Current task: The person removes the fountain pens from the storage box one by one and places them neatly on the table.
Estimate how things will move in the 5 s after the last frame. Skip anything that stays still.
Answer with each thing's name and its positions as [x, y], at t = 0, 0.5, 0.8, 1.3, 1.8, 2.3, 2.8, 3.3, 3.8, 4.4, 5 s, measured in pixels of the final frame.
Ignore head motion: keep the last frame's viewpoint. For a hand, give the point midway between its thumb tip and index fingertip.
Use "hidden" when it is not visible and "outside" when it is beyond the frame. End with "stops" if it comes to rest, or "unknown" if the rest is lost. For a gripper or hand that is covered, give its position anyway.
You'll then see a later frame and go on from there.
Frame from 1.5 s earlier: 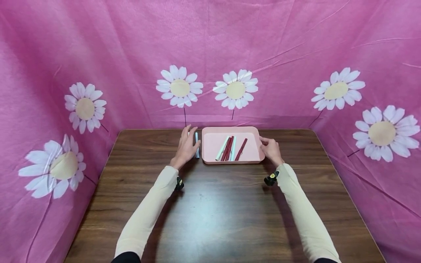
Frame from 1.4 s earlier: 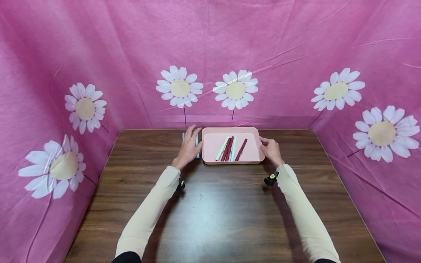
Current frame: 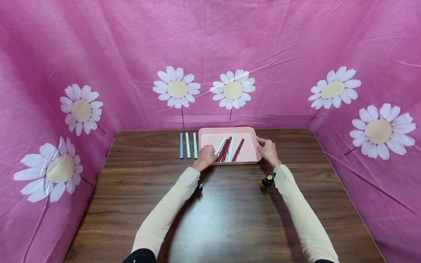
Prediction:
light green fountain pen: [220, 148] [219, 147] [218, 146] [216, 143] [218, 140] [218, 139] [206, 137] [195, 136] [179, 139] [175, 144] [176, 144]
left hand: [218, 156] [217, 157] [217, 155] [219, 152] [218, 147] [216, 146] [209, 143] [199, 142] [183, 143] [178, 148] [178, 147]

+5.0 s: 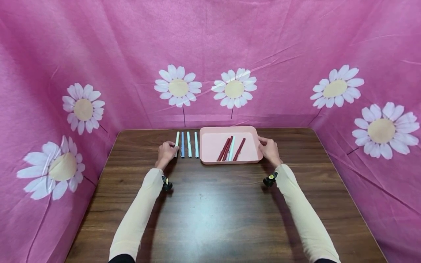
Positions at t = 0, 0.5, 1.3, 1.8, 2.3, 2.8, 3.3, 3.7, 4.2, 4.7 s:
dark red fountain pen: [223, 150] [223, 150] [223, 150] [223, 150] [224, 152] [224, 151] [223, 152] [223, 152] [219, 151] [211, 143]
left hand: [179, 146] [178, 143] [207, 136] [222, 146] [224, 155] [223, 160] [223, 161] [221, 160] [220, 157] [215, 147]

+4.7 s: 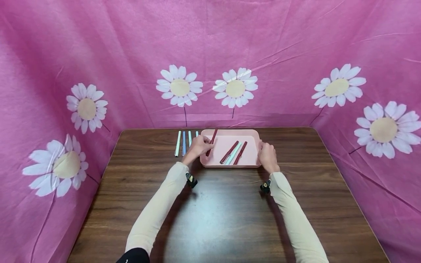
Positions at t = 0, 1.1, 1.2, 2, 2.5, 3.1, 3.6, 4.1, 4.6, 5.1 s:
dark red fountain pen: [212, 142] [190, 137] [188, 137] [173, 141] [173, 143] stops
left hand: [216, 146] [193, 140] [191, 140] [174, 144] [173, 147] [173, 145] [179, 133] [209, 132] [226, 146] [230, 155]

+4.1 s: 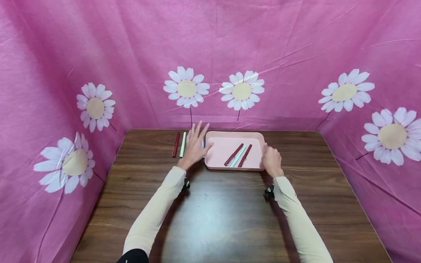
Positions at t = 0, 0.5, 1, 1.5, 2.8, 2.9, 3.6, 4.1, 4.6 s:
dark red fountain pen: [234, 154] [234, 154] [235, 153] [233, 154] [230, 153] [230, 153] [231, 153] [224, 143] [214, 142]
left hand: [214, 134] [232, 148] [235, 157] [232, 163] [229, 159] [228, 158] [225, 154] [218, 145] [207, 144]

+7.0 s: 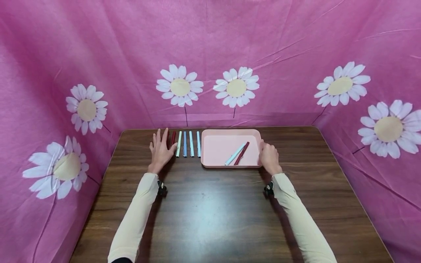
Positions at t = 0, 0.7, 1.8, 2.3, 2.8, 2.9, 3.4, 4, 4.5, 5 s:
light blue fountain pen: [235, 154] [235, 154] [235, 154] [238, 153] [235, 152] [235, 152] [233, 151] [233, 141] [218, 133] [211, 133]
left hand: [174, 135] [204, 136] [236, 150] [236, 158] [232, 159] [232, 159] [230, 159] [232, 148] [220, 140] [213, 139]

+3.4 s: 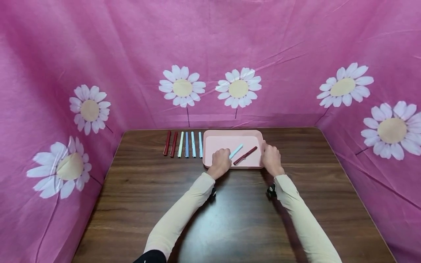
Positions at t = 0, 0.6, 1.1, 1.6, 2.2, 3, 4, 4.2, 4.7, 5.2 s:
light blue fountain pen: [235, 152] [235, 142] [220, 133] [213, 134] [196, 134] [171, 134] [161, 141] [161, 141] [162, 140] [159, 146]
left hand: [232, 160] [234, 149] [222, 141] [215, 140] [198, 139] [172, 139] [162, 145] [163, 144] [162, 141] [181, 127]

